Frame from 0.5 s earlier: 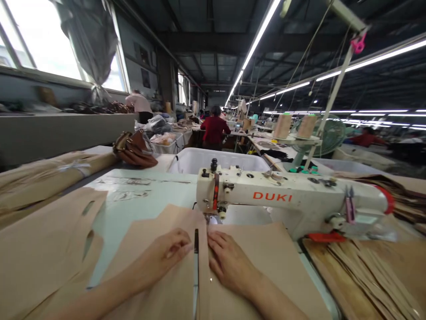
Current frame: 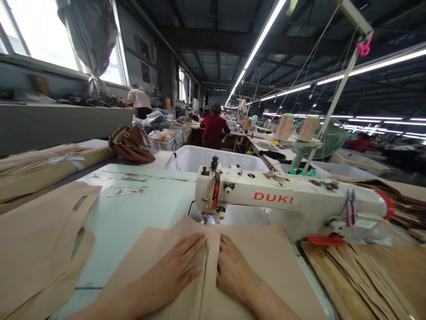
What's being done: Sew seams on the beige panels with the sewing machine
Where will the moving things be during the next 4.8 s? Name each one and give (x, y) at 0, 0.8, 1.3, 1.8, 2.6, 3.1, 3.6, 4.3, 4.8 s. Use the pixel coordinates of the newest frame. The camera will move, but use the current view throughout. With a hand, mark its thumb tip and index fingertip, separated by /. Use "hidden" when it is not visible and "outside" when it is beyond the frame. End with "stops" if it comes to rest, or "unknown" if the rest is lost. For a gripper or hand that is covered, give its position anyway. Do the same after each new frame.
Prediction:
large shaped beige panel: (158, 271) (163, 273) (154, 289) (154, 288) (166, 256) (168, 248) (159, 277) (145, 299) (142, 295)
beige panel with zipper: (256, 271) (253, 271) (246, 284) (244, 283) (247, 255) (242, 242) (254, 272) (255, 304) (248, 306)
left hand: (197, 271)/(205, 242) (195, 229)/(199, 227) (195, 264)/(203, 242) (194, 263)/(204, 243) (200, 252)/(208, 231) (198, 253)/(208, 230) (197, 297)/(203, 257) outside/(189, 297) outside/(188, 310)
right hand: (208, 263)/(197, 253) (209, 275)/(195, 262) (204, 274)/(197, 254) (204, 274)/(197, 249) (212, 240)/(205, 228) (212, 240)/(205, 227) (226, 276)/(219, 270) outside outside

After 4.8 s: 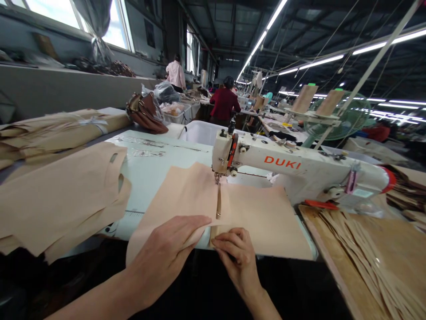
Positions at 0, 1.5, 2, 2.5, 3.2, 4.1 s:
large shaped beige panel: (178, 209) hidden hidden (188, 184) (187, 185) (190, 173)
beige panel with zipper: (256, 218) (258, 214) (255, 202) (255, 194) (255, 195) (252, 183)
right hand: (219, 245)/(212, 244) (220, 224)/(212, 213) (222, 208)/(213, 200) (223, 193)/(215, 188) (224, 178)/(223, 173) (228, 184)/(224, 185)

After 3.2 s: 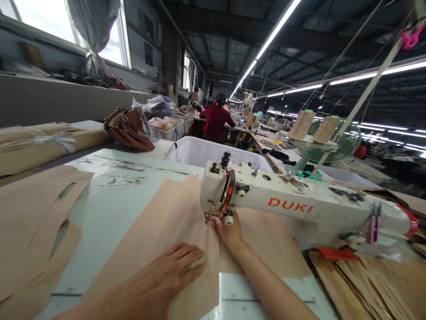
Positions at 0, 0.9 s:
large shaped beige panel: (163, 242) (170, 216)
beige panel with zipper: (256, 242) (251, 226)
left hand: outside/(210, 273) (197, 288)/(211, 235)
right hand: (217, 217)/(215, 209) (221, 228)/(216, 229)

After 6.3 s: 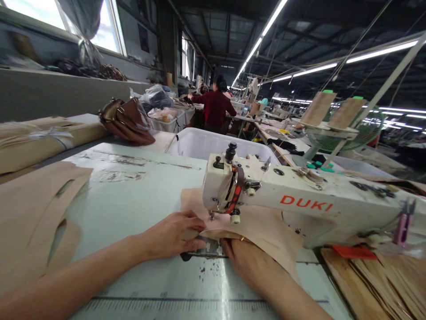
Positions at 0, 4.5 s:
left hand: (204, 242)/(208, 230) (201, 263)/(217, 231)
right hand: (227, 239)/(226, 235) (226, 248)/(221, 233)

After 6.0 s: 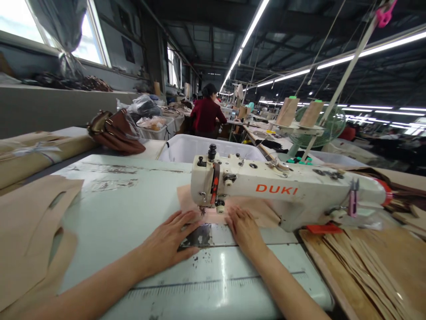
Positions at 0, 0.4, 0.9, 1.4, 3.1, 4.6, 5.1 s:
large shaped beige panel: (233, 212) (239, 276) (246, 286) (241, 271) (232, 241) (232, 236) (236, 239)
right hand: (227, 223)/(224, 215) (219, 305)/(205, 305) outside/(203, 297) outside unknown

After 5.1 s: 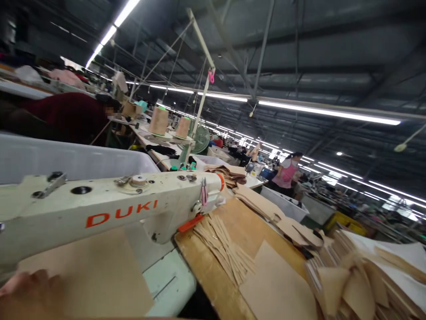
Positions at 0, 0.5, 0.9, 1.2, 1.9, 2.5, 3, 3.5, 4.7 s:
large shaped beige panel: outside outside outside outside (34, 312) (39, 300) (39, 305) outside outside

